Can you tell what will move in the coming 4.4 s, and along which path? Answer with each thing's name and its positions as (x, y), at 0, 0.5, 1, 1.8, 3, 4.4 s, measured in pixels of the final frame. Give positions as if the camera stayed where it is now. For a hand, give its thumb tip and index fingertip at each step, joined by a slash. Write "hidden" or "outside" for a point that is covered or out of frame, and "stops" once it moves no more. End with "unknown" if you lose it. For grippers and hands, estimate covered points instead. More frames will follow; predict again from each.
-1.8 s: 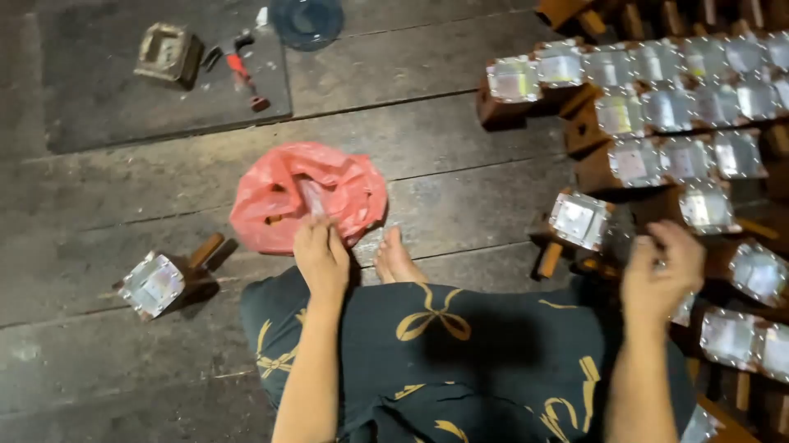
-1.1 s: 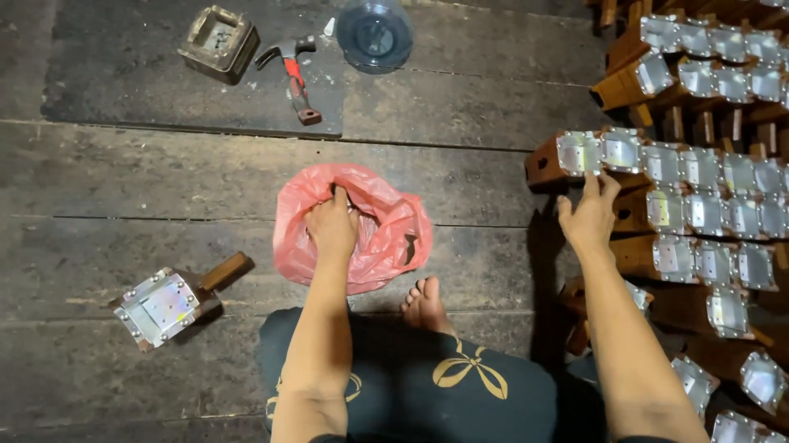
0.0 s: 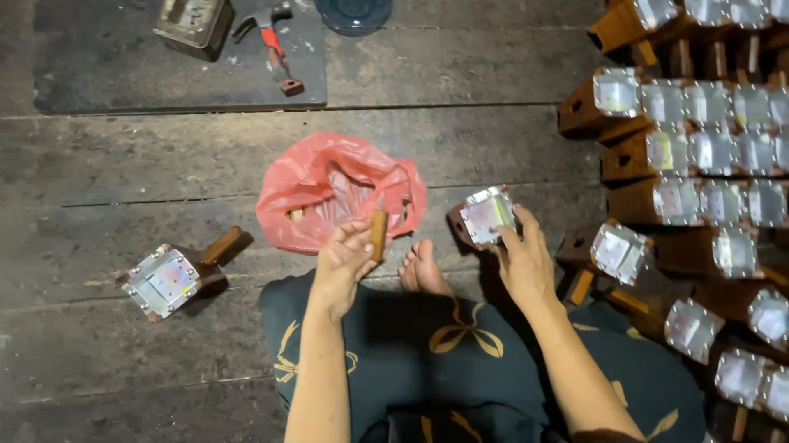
wooden incense burner with metal top: (482, 218) (505, 225) (520, 224) (487, 250) (514, 263) (521, 268)
short wooden handle: (378, 234) (483, 275) (532, 288) (525, 299) (502, 287) (501, 293)
small perforated metal plate: (488, 218) (505, 225) (519, 224) hidden hidden hidden
left hand: (375, 246)/(365, 225) (478, 292)/(468, 259) (509, 238)/(492, 198) (474, 246)/(438, 207) (487, 247)/(476, 213) (510, 247)/(486, 214)
right hand: (495, 245)/(500, 233) (490, 268)/(484, 250) (535, 286)/(531, 266) (513, 302)/(525, 278) (497, 293)/(505, 276) (495, 289)/(498, 281)

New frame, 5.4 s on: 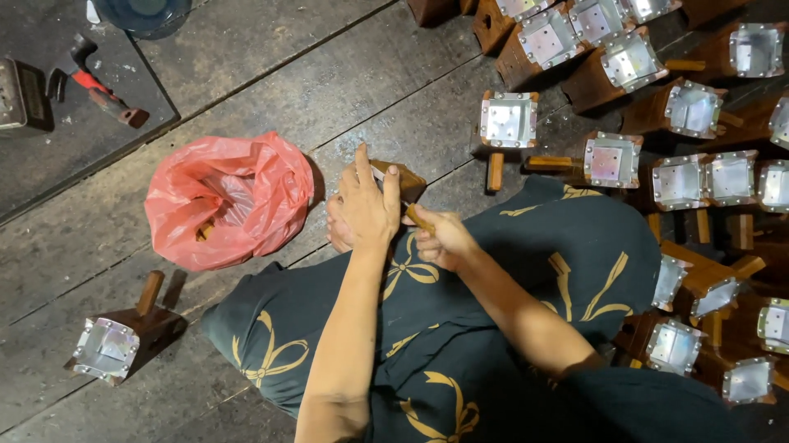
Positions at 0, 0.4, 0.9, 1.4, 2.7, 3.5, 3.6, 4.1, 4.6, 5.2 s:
short wooden handle: (420, 220) (423, 219) (426, 222) (415, 214) (418, 215) (419, 209) (424, 212) (416, 206) (418, 203) (425, 203)
left hand: (394, 170)/(362, 146) (390, 170)/(362, 146) (409, 171)/(378, 144) (383, 166)/(359, 147) (390, 165)/(364, 147) (397, 167)/(368, 145) (399, 164)/(370, 143) (399, 163)/(368, 140) (397, 160)/(368, 139) (409, 161)/(377, 140)
right hand: (415, 202)/(422, 219) (419, 200)/(405, 219) (424, 206)/(421, 223) (407, 223)/(416, 207) (419, 204)/(410, 220) (418, 220)/(424, 202) (415, 216)/(421, 210) (411, 221)/(422, 202) (421, 217)/(421, 195) (420, 219)/(426, 194)

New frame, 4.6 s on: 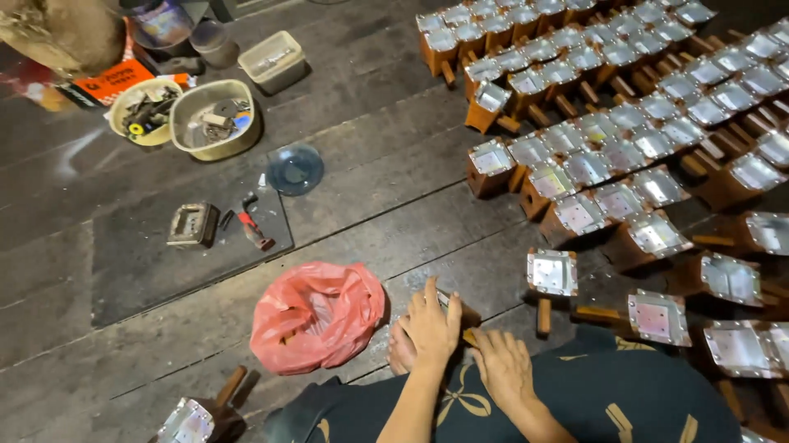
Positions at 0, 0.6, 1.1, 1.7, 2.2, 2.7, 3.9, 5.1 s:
left hand: (455, 297)/(432, 278) (465, 299)/(440, 280) (471, 303)/(447, 283) (445, 298)/(425, 284) (443, 299)/(424, 287) (442, 299)/(425, 288) (442, 298)/(426, 287) (449, 299)/(431, 288)
right hand: (474, 351)/(474, 331) (472, 353)/(479, 331) (476, 349)/(480, 348) (473, 331)/(461, 341) (466, 349)/(473, 340) (468, 347)/(475, 333) (472, 339)/(468, 347) (473, 339)/(478, 326)

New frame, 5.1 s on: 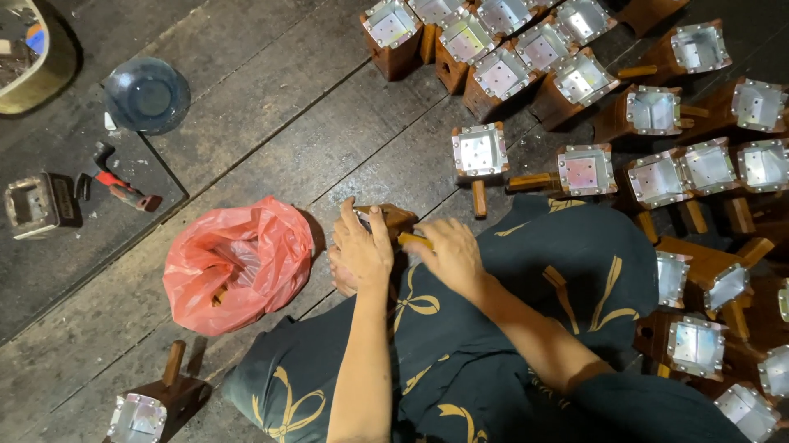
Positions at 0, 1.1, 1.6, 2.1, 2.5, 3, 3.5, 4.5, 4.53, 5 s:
wooden incense burner with metal top: (387, 223) (387, 220) (389, 221) (389, 221) (396, 235) (401, 262) (444, 314) (397, 264) (397, 263) (392, 224)
short wooden handle: (415, 241) (409, 241) (409, 243) (411, 243) (426, 235) (433, 258) (477, 390) (421, 298) (421, 298) (377, 285)
left hand: (373, 209)/(352, 201) (372, 210)/(351, 201) (372, 208)/(350, 199) (374, 204)/(353, 197) (366, 196)/(357, 199) (378, 222)/(362, 208) (398, 260)/(461, 255) (323, 254)/(368, 198) (323, 253)/(359, 200) (367, 256)/(390, 239)
right hand: (410, 243)/(413, 228) (418, 232)/(417, 247) (415, 236)/(419, 227) (410, 254)/(413, 236) (420, 248)/(425, 240) (425, 261)/(436, 268) outside/(413, 422) (412, 249)/(390, 198) (414, 251)/(392, 198) (386, 245)/(396, 169)

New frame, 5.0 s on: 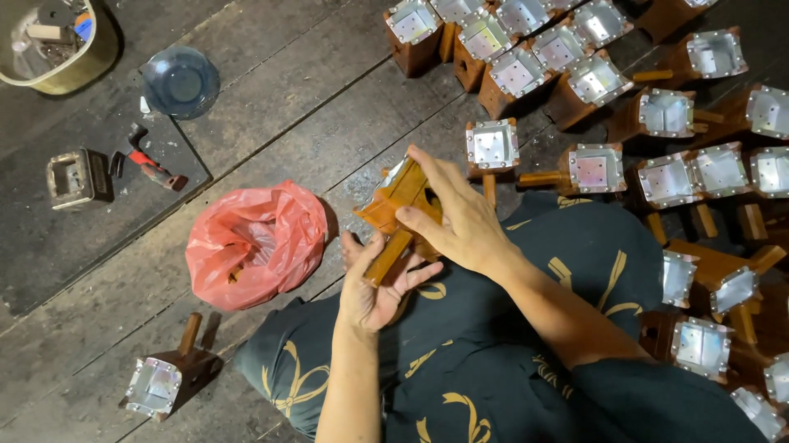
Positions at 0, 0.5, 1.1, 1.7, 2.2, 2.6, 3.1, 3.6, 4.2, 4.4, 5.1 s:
wooden incense burner with metal top: (404, 203) (426, 215) (418, 264) (422, 320) (415, 231) (396, 220) (376, 196) (367, 216) (367, 216) (367, 216) (362, 220)
short wooden handle: (387, 257) (407, 291) (421, 344) (418, 320) (416, 303) (398, 285) (392, 228) (412, 237) hidden hidden hidden
small perforated metal plate: (413, 166) (413, 166) (413, 166) (413, 166) (413, 166) (413, 166) (409, 166) (411, 168) (368, 213) (365, 211) (360, 219)
left hand: (379, 231)/(401, 218) (405, 273)/(404, 230) (423, 330)/(455, 323) (463, 336)/(458, 340) (407, 283)/(456, 279) (395, 270)/(420, 277) (392, 224)/(406, 226) (417, 246)/(408, 240) (386, 259)/(395, 248) stops
right hand: (398, 218)/(412, 147) (442, 209)/(399, 160) (476, 279)/(387, 208) (462, 346)/(393, 281) (455, 231)/(397, 185) (446, 209)/(379, 180) (418, 194)/(409, 170) (416, 186)/(417, 172) (374, 233)/(367, 209) (379, 219)/(377, 202) (354, 249)/(355, 191)

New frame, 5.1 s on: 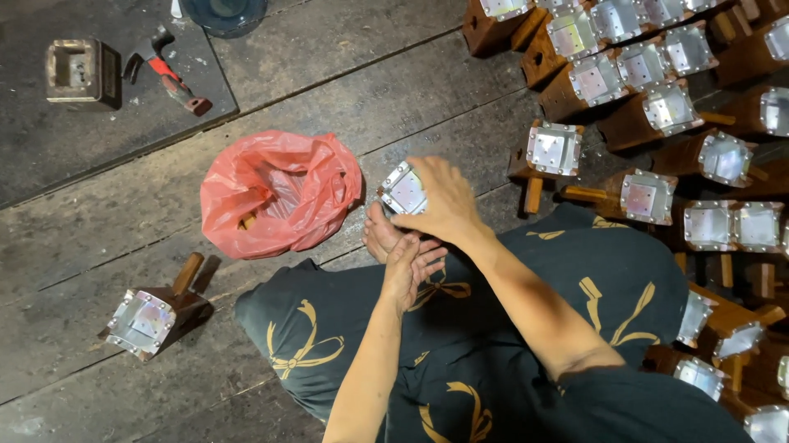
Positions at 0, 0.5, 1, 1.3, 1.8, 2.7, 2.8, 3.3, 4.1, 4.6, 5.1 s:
wooden incense burner with metal top: (406, 193) (473, 150) (635, 131) (616, 181) outside outside outside outside hidden hidden hidden
short wooden handle: hidden (505, 205) (654, 217) (655, 239) (776, 349) outside outside outside hidden hidden hidden
small perforated metal plate: (408, 192) (479, 180) (579, 164) (660, 151) outside outside outside hidden hidden hidden hidden
wooden incense burner with metal top: (584, 86) (584, 86) (584, 86) (584, 86) (584, 86) (584, 86) (584, 86) (584, 86) (624, 55) (450, 144) (439, 156)
left hand: (417, 239)/(424, 233) (416, 239)/(424, 229) (418, 236)/(422, 227) (412, 236)/(418, 227) (405, 234)/(409, 224) (400, 234)/(403, 221) (402, 232)/(402, 220) (404, 232)/(407, 225) (414, 223)/(416, 215) (245, 215)/(239, 212) (267, 210)/(241, 206)
right hand: (393, 222)/(407, 160) (518, 132)/(513, 143) (747, 112)/(748, 142) (654, 191)/(644, 180) outside outside outside (751, 233)/(766, 219) (624, 72)/(635, 47) (457, 168)/(458, 165) (439, 189)/(442, 175)

